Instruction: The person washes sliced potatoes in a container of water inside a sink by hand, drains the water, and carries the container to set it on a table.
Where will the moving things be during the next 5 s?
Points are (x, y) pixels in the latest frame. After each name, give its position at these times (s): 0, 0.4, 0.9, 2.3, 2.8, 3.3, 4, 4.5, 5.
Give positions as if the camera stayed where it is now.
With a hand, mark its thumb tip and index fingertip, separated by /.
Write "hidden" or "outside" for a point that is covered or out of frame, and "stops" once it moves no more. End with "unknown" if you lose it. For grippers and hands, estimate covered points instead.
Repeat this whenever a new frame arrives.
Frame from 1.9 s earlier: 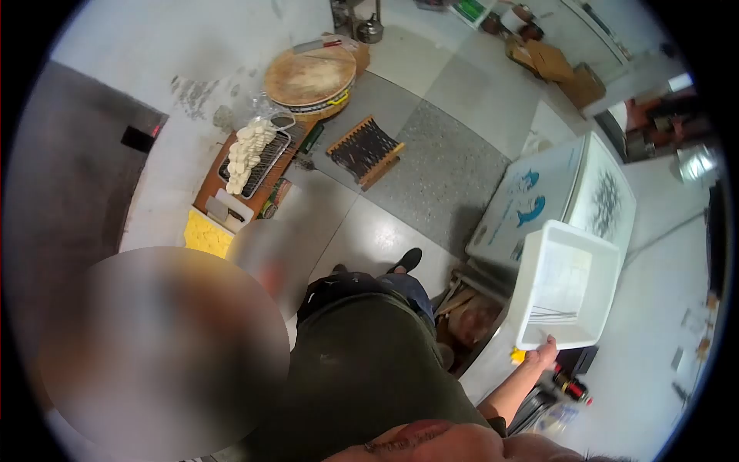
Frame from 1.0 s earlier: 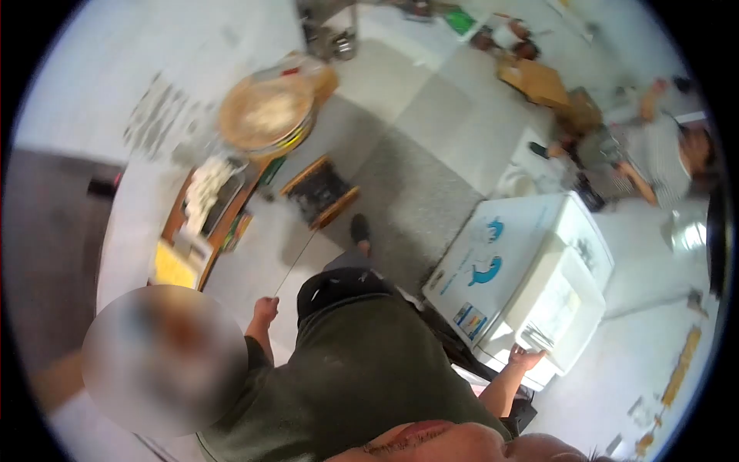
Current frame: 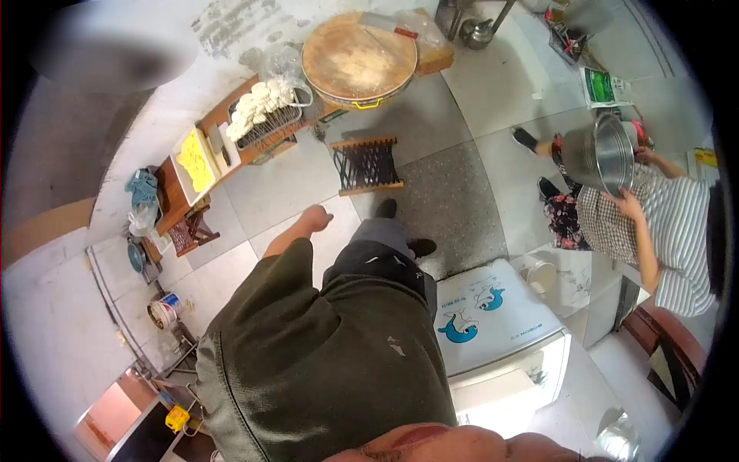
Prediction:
white plastic tub with a few skewers: (497, 398) (537, 391) (554, 369) (620, 154) (549, 94) (496, 90) (489, 79) (482, 82) (482, 82)
left hand: (334, 215)/(324, 218) (435, 206)/(427, 203) (567, 315)/(565, 303) (533, 176)/(521, 182) (504, 205)/(498, 214) (570, 219)/(568, 229) (580, 234)/(580, 240) (552, 291)/(554, 289) (542, 290)/(543, 288)
right hand: (474, 417)/(467, 413) (504, 414)/(502, 409) (535, 414)/(533, 410) (659, 191)/(656, 190) (594, 99)/(591, 102) (519, 99)/(519, 98) (496, 68)/(496, 70) unknown

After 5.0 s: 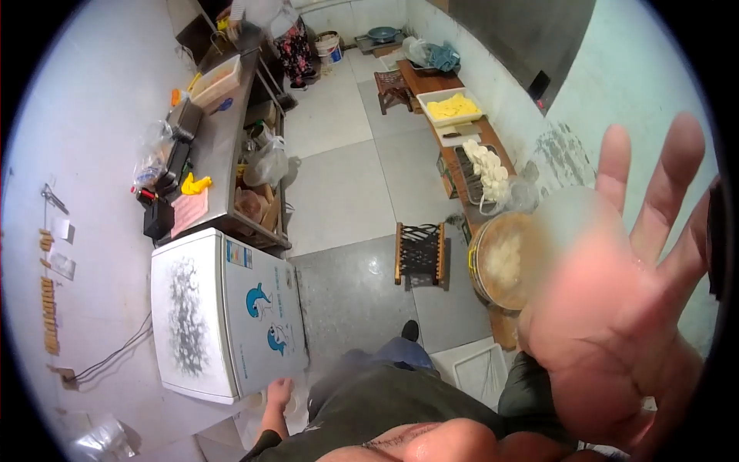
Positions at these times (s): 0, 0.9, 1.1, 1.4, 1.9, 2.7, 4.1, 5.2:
clear plastic bag: (520, 194) (520, 194) (520, 194) (520, 194) (520, 194) (520, 194) (520, 194) (541, 203)
left hand: (288, 379)/(288, 382) (247, 264)/(249, 271) (252, 220)/(254, 226) (270, 187)/(269, 193) (300, 120)/(297, 131) (335, 72)/(322, 81) (402, 51)/(399, 55) (406, 91)/(402, 91)
right hand: (604, 441)/(645, 364) (228, 9)/(227, 0) outside outside (439, 35)/(443, 41) (428, 160)/(423, 167) (435, 149)/(432, 161) (550, 206)/(548, 211)

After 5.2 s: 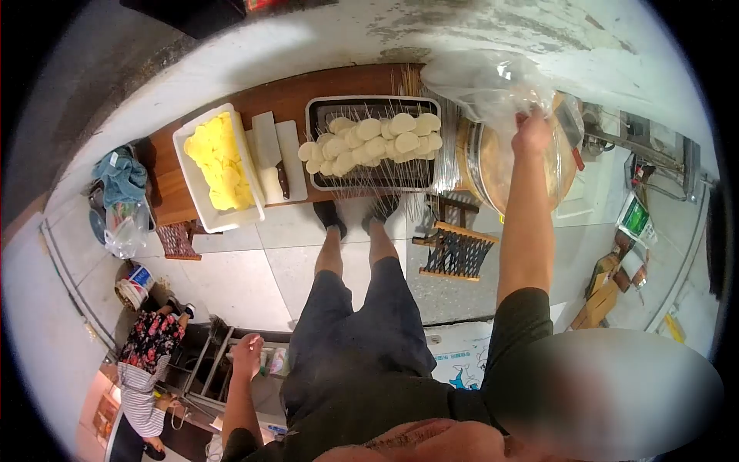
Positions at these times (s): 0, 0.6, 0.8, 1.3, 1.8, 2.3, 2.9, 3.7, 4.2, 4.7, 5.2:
clear plastic bag: (491, 85) (496, 89) (516, 107) (494, 109) stops
reddish-brown woven folding stool: (178, 240) (178, 240) (178, 240) (178, 240) (178, 240) (178, 240) (178, 240) (211, 250) (261, 258) stops
white tub of sliced potatoes: (219, 166) (219, 166) (219, 166) (219, 166) (219, 166) (219, 166) (219, 166) (212, 176) (202, 174) stops
left hand: (261, 340)/(257, 336) (266, 336)/(265, 333) (272, 324)/(271, 322) (268, 330)/(268, 328) (247, 326)/(247, 325) (242, 330)/(243, 330) (205, 265)/(207, 269) (234, 268)/(235, 268) (289, 313)/(293, 314) (245, 396)/(248, 385) (212, 404)/(214, 399)
right hand: (535, 106)/(532, 106) (514, 95)/(537, 97) (489, 132)/(496, 127) (432, 243)/(431, 245) (409, 280)/(409, 280) (394, 282)/(394, 284) (285, 236)/(295, 226) (234, 207)/(242, 198) (295, 301)/(302, 294) (303, 385)/(316, 384) (281, 369)/(291, 366)

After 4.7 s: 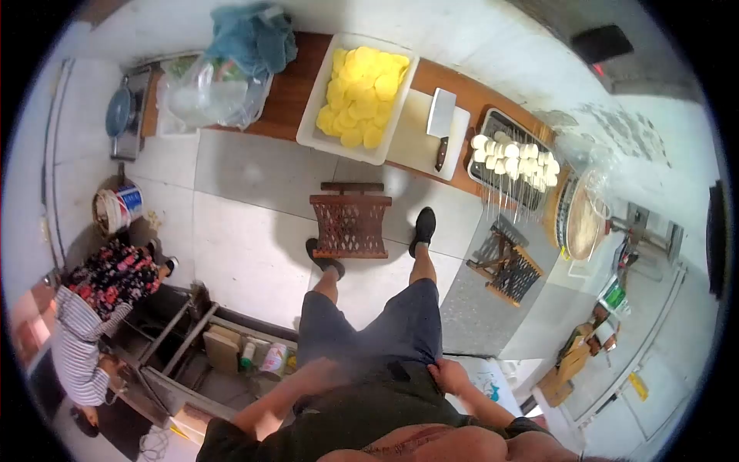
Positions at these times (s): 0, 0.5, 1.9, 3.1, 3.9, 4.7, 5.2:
reddish-brown woven folding stool: (350, 224) (350, 224) (373, 258) (372, 258) (372, 258) (389, 264) (392, 243)
white tub of sliced potatoes: (359, 98) (359, 98) (359, 98) (353, 97) (338, 90) stops
left hand: (349, 386)/(342, 371) (308, 398)/(298, 390) (293, 338)/(288, 343) (311, 277)/(293, 285) (360, 312)/(350, 315) (404, 257)/(393, 256) (407, 257)/(400, 256)
right hand: (427, 369)/(436, 369) (436, 339)/(436, 339) (386, 247)/(383, 243) (380, 126)/(391, 115) (460, 298)/(467, 301) (478, 239)/(487, 230) (477, 250)/(492, 238)

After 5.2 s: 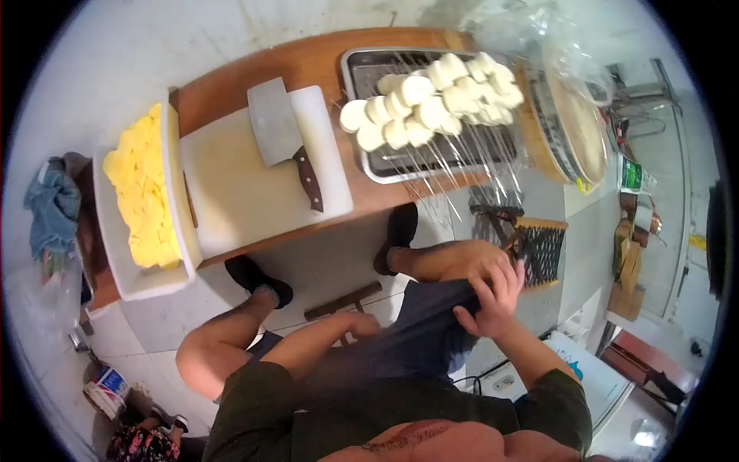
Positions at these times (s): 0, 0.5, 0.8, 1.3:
reddish-brown woven folding stool: (349, 323) (361, 313) stops
left hand: (374, 337)/(367, 337) (336, 310)/(325, 306) (339, 277)/(325, 276) (372, 166)/(363, 160)
right hand: (461, 305)/(477, 271) (498, 308)/(523, 287) (506, 301)/(525, 282) (572, 203)/(561, 195)

